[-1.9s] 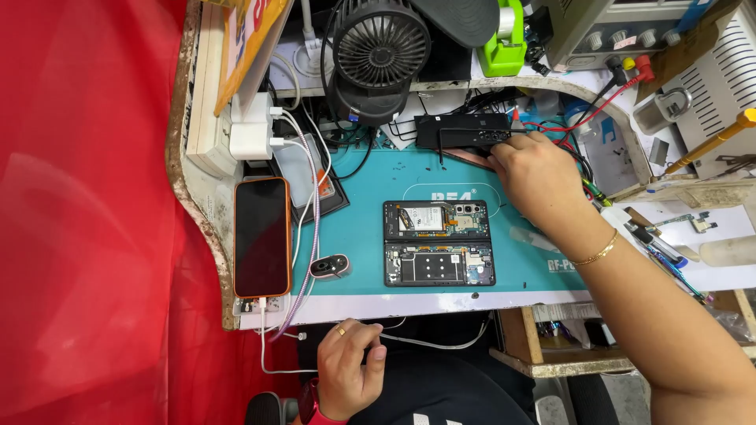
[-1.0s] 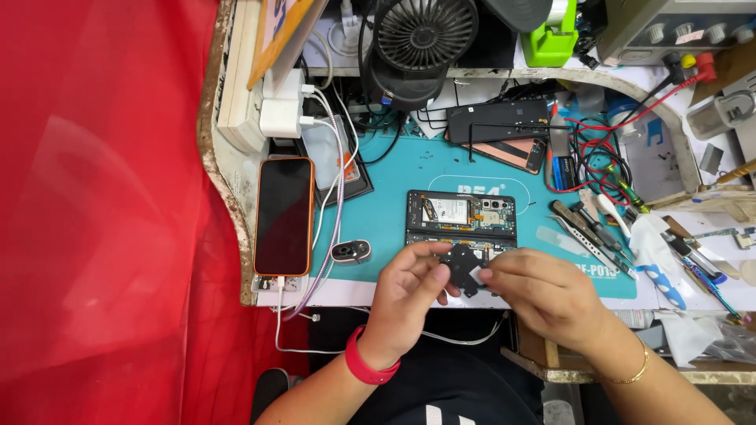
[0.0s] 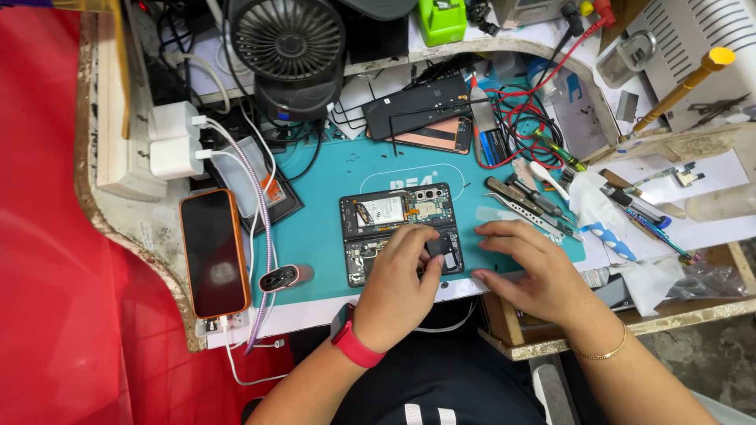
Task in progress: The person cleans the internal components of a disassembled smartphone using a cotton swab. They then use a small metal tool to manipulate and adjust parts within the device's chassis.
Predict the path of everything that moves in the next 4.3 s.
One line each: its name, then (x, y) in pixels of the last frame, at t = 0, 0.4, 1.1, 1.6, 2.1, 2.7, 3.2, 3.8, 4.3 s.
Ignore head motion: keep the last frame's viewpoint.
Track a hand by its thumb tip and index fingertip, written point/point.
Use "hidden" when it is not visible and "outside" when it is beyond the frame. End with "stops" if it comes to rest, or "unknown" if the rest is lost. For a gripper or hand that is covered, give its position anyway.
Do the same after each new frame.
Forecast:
left hand: (435, 258)/(437, 238) (440, 269)/(445, 237) (444, 269)/(455, 229) (444, 269)/(452, 255) (440, 263)/(455, 249) (431, 256)/(444, 236) (437, 267)/(444, 244) (437, 269)/(438, 248) (433, 266)/(437, 249)
right hand: (474, 266)/(475, 245) (481, 260)/(482, 240) (481, 258)/(482, 246) (478, 266)/(472, 265) (475, 279)/(464, 269) (465, 284)/(450, 272) (474, 271)/(460, 259) (458, 280)/(458, 258) (463, 272)/(449, 257)

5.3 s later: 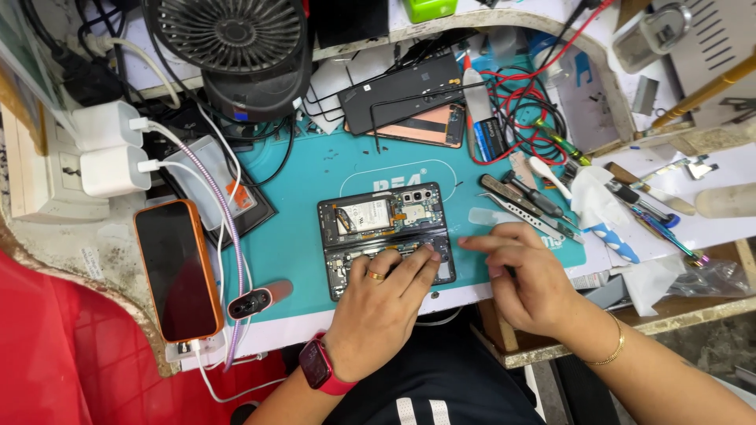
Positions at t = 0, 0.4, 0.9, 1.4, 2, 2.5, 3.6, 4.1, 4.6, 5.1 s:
white cleaning wipe: (593, 201) (593, 201) (601, 201) (600, 193) (440, 294) (448, 273) (439, 257) (431, 255) stops
perforated metal tweezers: (522, 214) (522, 214) (522, 214) (522, 214) (522, 214) (522, 214) (500, 221) (468, 266) (467, 278) (466, 273)
left hand: (423, 283)/(437, 256) (424, 289)/(440, 262) (426, 294)/(440, 265) (423, 292)/(435, 266) (418, 289)/(436, 288) (434, 279)/(444, 264) stops
right hand: (501, 264)/(496, 267) (641, 212)/(634, 202) (649, 199)/(640, 199) (623, 203)/(619, 204) (448, 320)/(441, 314) (514, 290)/(510, 283) (521, 238)/(519, 231) (486, 292)/(476, 270) (484, 307)/(476, 284) (481, 301)/(477, 280)

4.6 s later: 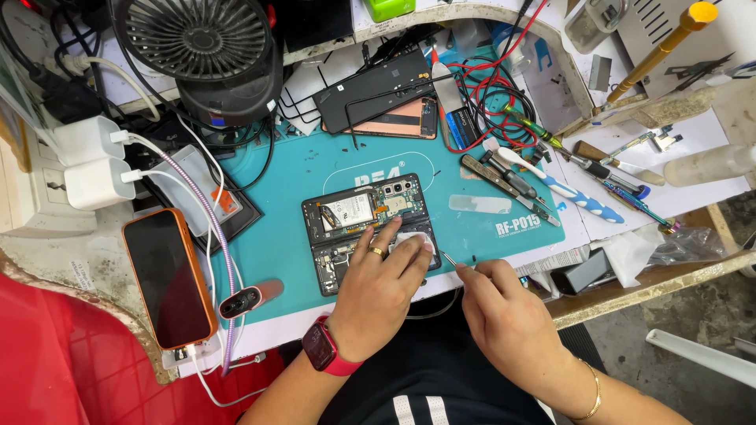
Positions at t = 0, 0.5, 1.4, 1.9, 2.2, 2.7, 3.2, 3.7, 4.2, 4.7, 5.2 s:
perforated metal tweezers: (454, 262) (452, 259) (458, 259) (454, 253) (486, 238) (541, 213) (599, 186) (485, 239) (460, 244) (462, 237) (585, 181)
right hand: (470, 288)/(461, 266) (466, 282)/(461, 261) (472, 281)/(466, 260) (472, 270)/(465, 251) (532, 239)/(526, 222) (538, 238)/(531, 222) (601, 203)/(597, 181) (508, 249)/(492, 235) (486, 245)/(469, 236) (489, 243)/(473, 232) (597, 199)/(590, 179)

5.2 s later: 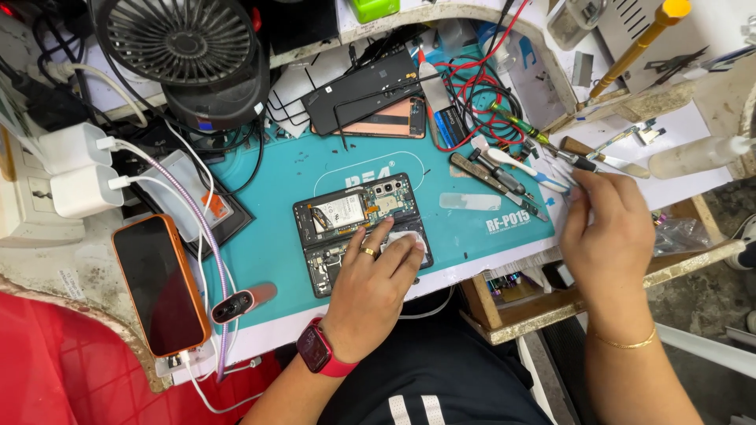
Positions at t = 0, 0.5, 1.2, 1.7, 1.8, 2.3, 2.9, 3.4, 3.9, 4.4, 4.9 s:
perforated metal tweezers: (565, 172) (596, 195) (596, 195) (596, 195) (596, 195) (596, 195) (596, 195) (596, 195) (594, 191) (475, 280) (455, 269)
blue and white toothbrush: (540, 177) (561, 173) (466, 282) (472, 289) (473, 290) (492, 289) (518, 272) (568, 190) (563, 200) stops
right hand: (584, 192)/(576, 173) (577, 195)/(579, 178) (491, 325)/(467, 283) (497, 331)/(468, 286) (499, 329)/(471, 288) (523, 331)/(490, 286) (555, 316)/(517, 272) (566, 212)/(564, 187) (579, 186)/(587, 182) (473, 283)/(459, 256) (464, 278)/(447, 257)

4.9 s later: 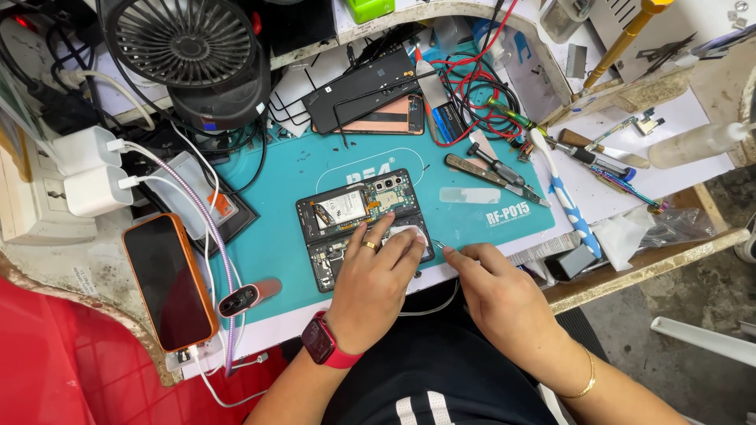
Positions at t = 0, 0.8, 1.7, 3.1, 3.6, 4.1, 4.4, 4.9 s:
perforated metal tweezers: (444, 248) (441, 249) (448, 247) (442, 227) (448, 242) (465, 248) (462, 247) (451, 229)
right hand: (465, 270)/(447, 249) (467, 276)/(447, 253) (473, 273)/(453, 251) (498, 211)/(446, 224) (490, 237)/(450, 234) (487, 257)/(455, 250) (496, 263)/(451, 248) (473, 226)/(444, 241)

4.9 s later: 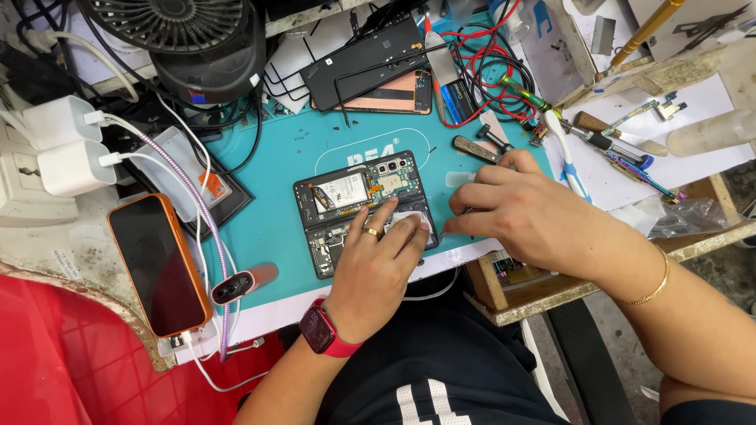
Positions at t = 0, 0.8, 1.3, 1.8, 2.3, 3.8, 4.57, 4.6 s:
perforated metal tweezers: (461, 218) (457, 218) (597, 125) (606, 170) stops
blue and white toothbrush: (573, 175) (573, 175) (573, 175) (575, 180) (481, 272) (472, 235) (575, 173) (578, 171)
right hand: (482, 214)/(450, 229) (467, 226)/(452, 229) (617, 144)/(612, 121) (574, 203)/(587, 178) (506, 305)/(491, 269) (484, 265)/(481, 234) (587, 205)/(583, 175) (593, 200)/(589, 170)

